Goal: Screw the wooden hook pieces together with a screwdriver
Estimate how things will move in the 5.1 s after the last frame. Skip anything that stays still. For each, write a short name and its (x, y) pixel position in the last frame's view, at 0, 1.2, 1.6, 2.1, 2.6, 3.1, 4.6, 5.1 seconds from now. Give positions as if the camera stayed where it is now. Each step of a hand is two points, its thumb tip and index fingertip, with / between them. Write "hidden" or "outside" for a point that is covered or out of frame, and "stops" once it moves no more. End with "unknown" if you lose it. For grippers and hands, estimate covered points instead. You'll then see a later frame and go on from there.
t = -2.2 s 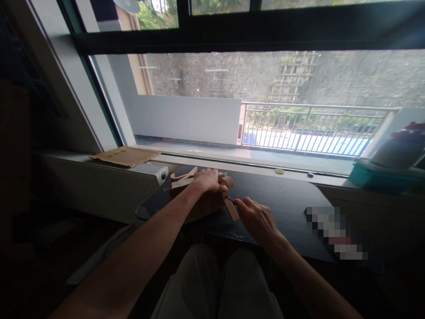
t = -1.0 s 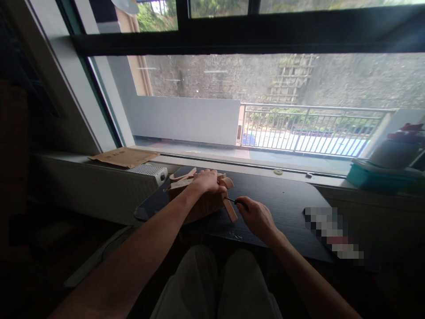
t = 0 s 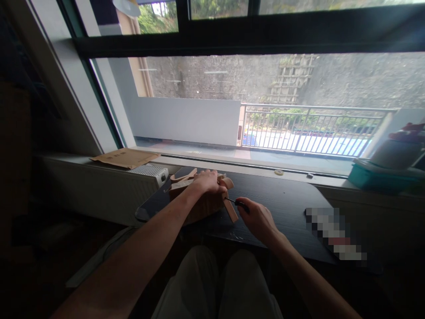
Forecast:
black-handled screwdriver: (237, 203) (234, 203) (235, 202) (234, 203) (247, 200) (235, 207) (236, 211) (234, 211)
right hand: (240, 207)/(236, 200) (241, 210)/(235, 206) (237, 207)/(234, 200) (242, 209)/(234, 204) (248, 205)/(245, 207) (232, 215)/(234, 205) (241, 220)/(238, 208) (239, 218)/(235, 207)

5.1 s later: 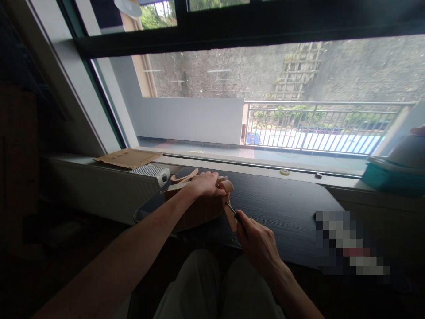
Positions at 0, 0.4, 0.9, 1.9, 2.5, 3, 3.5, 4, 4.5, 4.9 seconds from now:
right hand: (241, 224)/(237, 212) (241, 223)/(233, 211) (237, 215)/(236, 219) (239, 217)/(234, 210) (237, 216)/(234, 215) (238, 217)/(234, 209) (239, 212)/(236, 208) stops

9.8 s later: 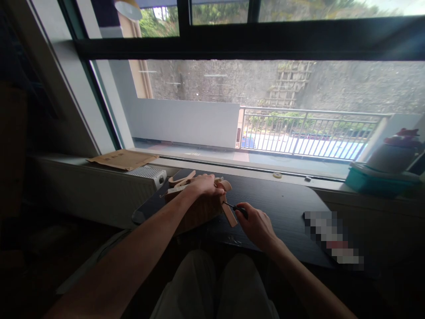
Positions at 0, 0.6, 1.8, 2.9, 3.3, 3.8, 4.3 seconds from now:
black-handled screwdriver: (236, 208) (235, 207) (233, 206) (233, 206) (236, 206) (238, 189) (231, 185)
wooden hook piece: (225, 207) (225, 207) (226, 206) (225, 207) (226, 207) (227, 203) (229, 200)
tape-wrapped brown box: (198, 212) (198, 212) (198, 212) (197, 213) (198, 213) (204, 221) (211, 231)
right hand: (238, 212)/(237, 206) (238, 211)/(236, 206) (240, 212)/(233, 204) (243, 212)/(235, 209) (240, 207)/(238, 209) (239, 189)/(237, 190) (235, 187)/(230, 188)

